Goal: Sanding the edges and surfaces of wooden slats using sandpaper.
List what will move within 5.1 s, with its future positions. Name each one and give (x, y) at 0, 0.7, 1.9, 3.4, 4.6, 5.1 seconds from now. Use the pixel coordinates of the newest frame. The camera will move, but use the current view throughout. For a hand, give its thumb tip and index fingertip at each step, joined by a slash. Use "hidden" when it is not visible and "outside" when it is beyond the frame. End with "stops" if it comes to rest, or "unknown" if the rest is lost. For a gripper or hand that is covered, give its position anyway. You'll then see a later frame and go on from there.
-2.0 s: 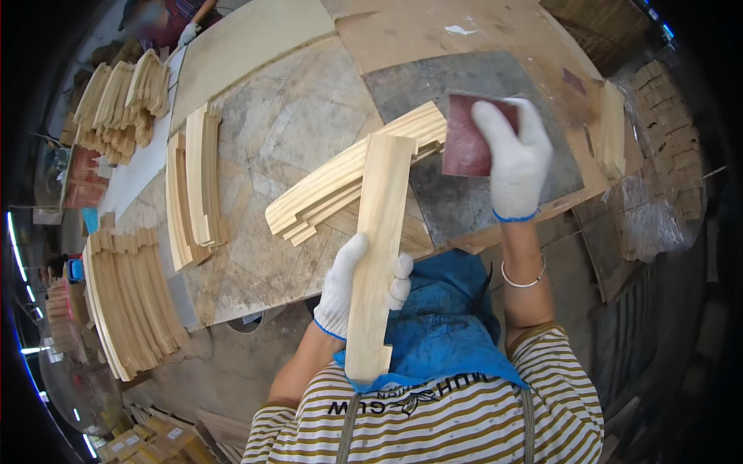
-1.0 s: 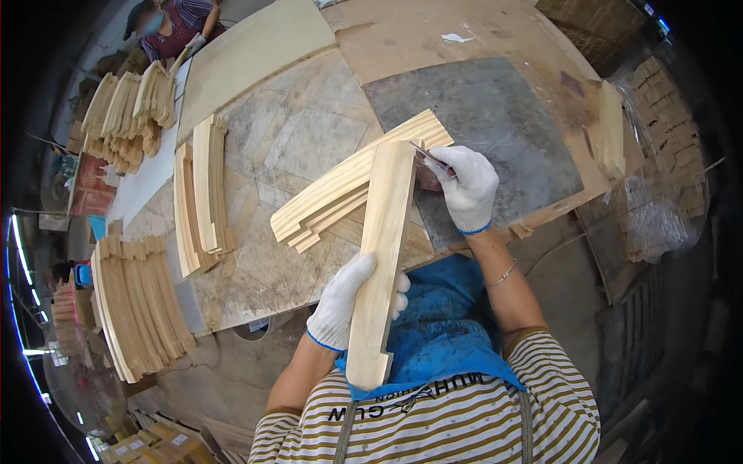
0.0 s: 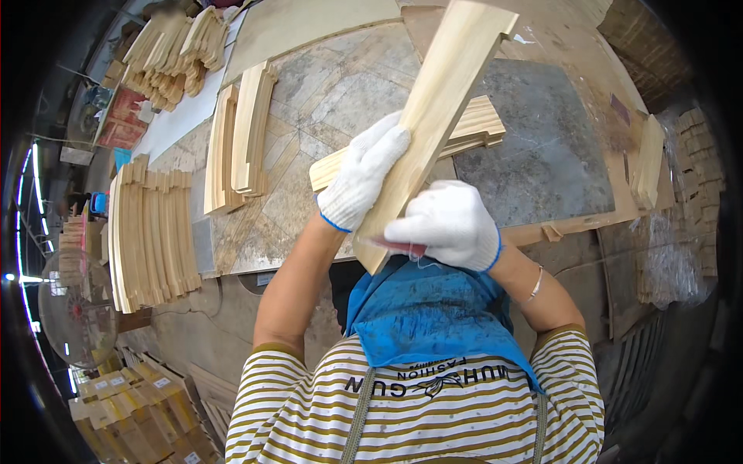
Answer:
dark red sandpaper: (402, 246) (433, 126) (447, 143) (454, 188) (394, 148) (353, 163)
pale notched wooden slat: (426, 133) (339, 60) (312, 78) (353, 102) (296, 217) (257, 102)
left hand: (409, 131)/(415, 118) (393, 114)/(363, 90) (287, 86)/(313, 60) (350, 94)/(383, 98) (270, 205)/(328, 187) (274, 205)/(287, 166)
right hand: (405, 234)/(400, 223) (434, 108)/(444, 101) (450, 118)/(445, 118) (457, 161)/(458, 146) (399, 133)/(392, 121) (350, 157)/(347, 146)

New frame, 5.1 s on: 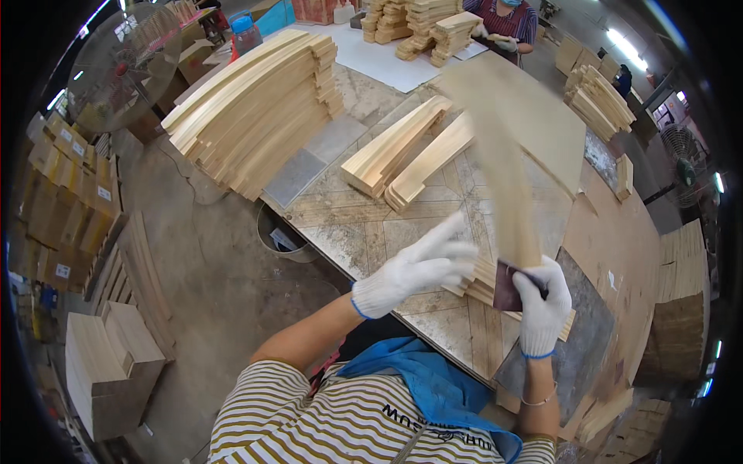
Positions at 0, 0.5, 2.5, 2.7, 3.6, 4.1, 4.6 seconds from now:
dark red sandpaper: (511, 289) (467, 277) (516, 213) (501, 158) (459, 178) (459, 202) (485, 161)
pale notched wooden slat: (505, 174) (491, 192) (414, 131) (413, 175) (413, 210) (412, 206) (412, 203)
left hand: (452, 258)/(462, 228) (432, 163)/(445, 164) (416, 155)/(409, 113) (406, 196)/(406, 151) (419, 233)/(414, 183) stops
right hand: (512, 283)/(521, 277) (456, 279)/(467, 271) (522, 198)/(527, 197) (504, 146)/(516, 146) (457, 169)/(467, 172) (455, 191)/(465, 191) (484, 146)/(494, 147)

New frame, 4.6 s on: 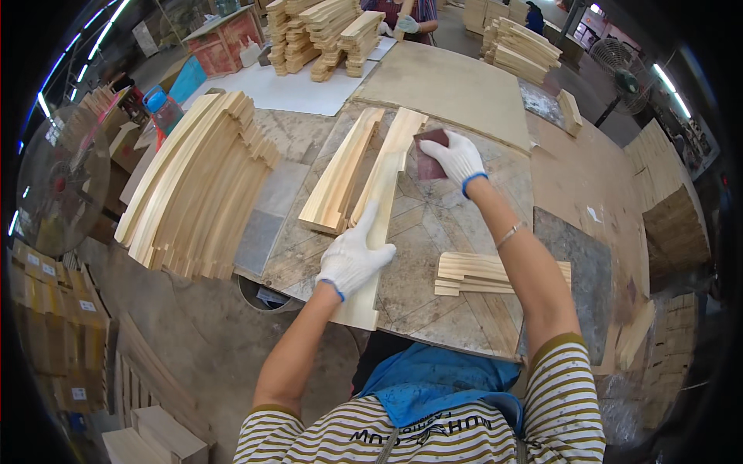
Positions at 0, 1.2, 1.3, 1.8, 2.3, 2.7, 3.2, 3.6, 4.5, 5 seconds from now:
dark red sandpaper: (431, 157) (472, 189) (493, 201) (549, 249) (588, 291) (547, 290) (575, 316) (568, 261) (548, 287) (590, 288)
pale notched wooden slat: (375, 230) (311, 168) (324, 150) (349, 154) (360, 160) stops
grainy notched wooden slat: (493, 266) (493, 266) (493, 266) (493, 266) (493, 266) (503, 269) (519, 260) (511, 266) (511, 260) (526, 285)
left hand: (388, 256)/(367, 208) (332, 182)/(300, 135) (341, 159)/(314, 118) (357, 171)/(340, 133) (475, 243)/(485, 193) (503, 285)/(513, 243) (514, 263)/(513, 248) (498, 288)/(507, 242) (501, 283)/(503, 245) (515, 314)/(516, 277)
right hand: (424, 143)/(434, 139) (467, 180)/(469, 173) (492, 187)/(493, 181) (553, 239)/(552, 235) (600, 278)/(595, 275) (558, 279)/(555, 283) (585, 306)/(578, 305) (573, 254)/(568, 252) (560, 277)/(557, 277) (595, 282)/(597, 278)

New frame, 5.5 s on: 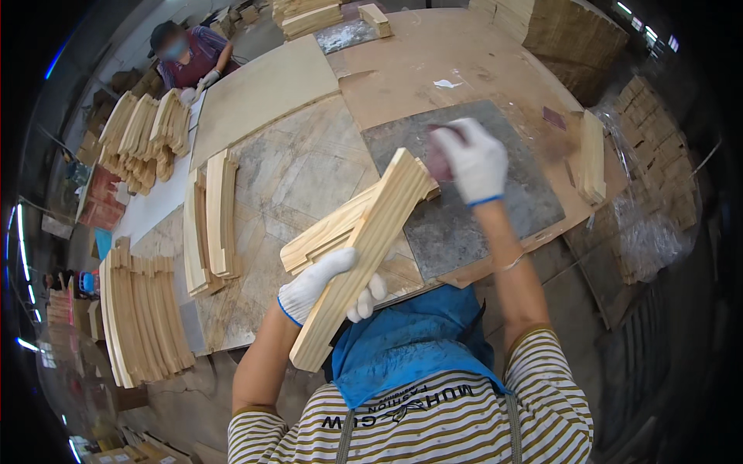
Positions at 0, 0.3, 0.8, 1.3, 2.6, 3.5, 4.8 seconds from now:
dark red sandpaper: (441, 153) (433, 202) (415, 253) (418, 246) (429, 218) (415, 240) (411, 163)
grainy notched wooden slat: (366, 253) (366, 278) (368, 287) (369, 285) (366, 287) (367, 286) (344, 239)
left hand: (351, 249)/(380, 262) (344, 251)/(396, 263) (343, 260)/(399, 266) (344, 260)/(400, 266) (342, 262)/(391, 267) (344, 260)/(391, 265) (325, 233)/(339, 236)
right hand: (428, 152)/(432, 142) (434, 182)/(439, 174) (415, 242)/(419, 236) (416, 230)/(422, 227) (431, 198)/(434, 194) (414, 223)/(420, 223) (410, 144)/(406, 137)

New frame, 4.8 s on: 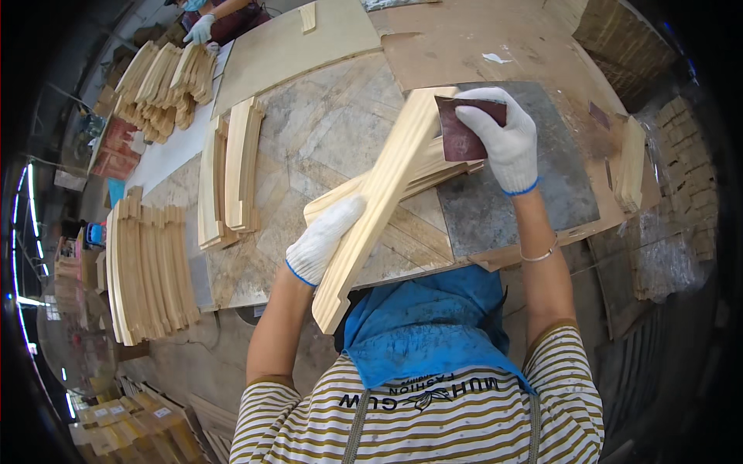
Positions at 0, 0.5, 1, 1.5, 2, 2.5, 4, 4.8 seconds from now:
dark red sandpaper: (467, 130) (420, 230) (411, 205) (483, 223) (443, 247) (500, 149) (478, 135) (518, 148)
grainy notched wooden slat: (377, 200) (411, 174) (415, 205) (366, 203) (393, 151) (445, 212) (420, 173) (416, 168)
left hand: (360, 191)/(373, 196) (400, 181)/(411, 167) (404, 253)/(411, 208) (341, 208)/(383, 178) (408, 171)/(407, 153) (392, 256)/(407, 211) (424, 200)/(405, 150) (427, 188)/(423, 137)
right hand: (469, 110)/(465, 101) (409, 224)/(403, 213) (419, 185)/(421, 177) (473, 210)/(466, 204) (442, 226)/(442, 218) (485, 150)/(487, 143) (482, 117)/(485, 122) (524, 132)/(528, 134)

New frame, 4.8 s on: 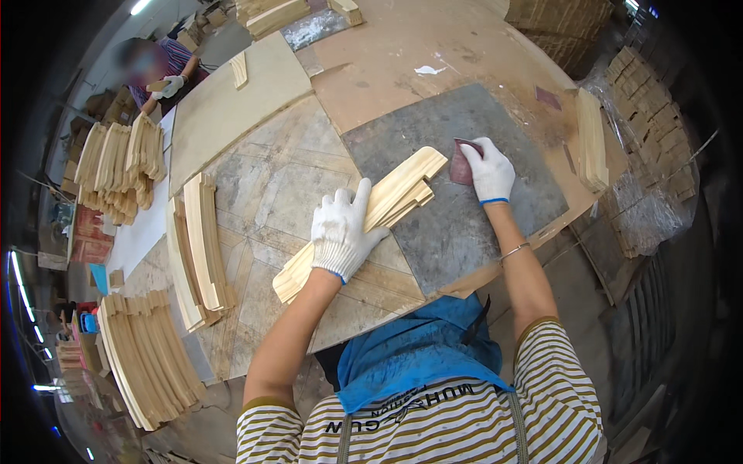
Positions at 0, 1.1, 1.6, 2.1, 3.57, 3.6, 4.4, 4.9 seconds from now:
dark red sandpaper: (463, 164) (439, 203) (418, 265) (418, 261) (408, 259) (409, 270) (407, 214) (429, 211)
grainy notched wooden slat: (366, 217) (371, 298) (373, 302) (373, 301) (372, 300) (373, 299) (316, 284) (170, 262)
left hand: (381, 233)/(364, 184) (377, 280)/(381, 277) (380, 282)/(385, 278) (379, 283)/(385, 279) (378, 279)/(382, 266) (378, 280)/(379, 264) (322, 343)/(341, 302) (179, 253)/(160, 250)
right hand: (466, 147)/(471, 146) (433, 192)/(439, 182) (417, 249)/(424, 245) (416, 249)/(421, 246) (408, 246)/(414, 242) (410, 248)/(416, 244) (389, 188)/(389, 183) (422, 188)/(421, 185)

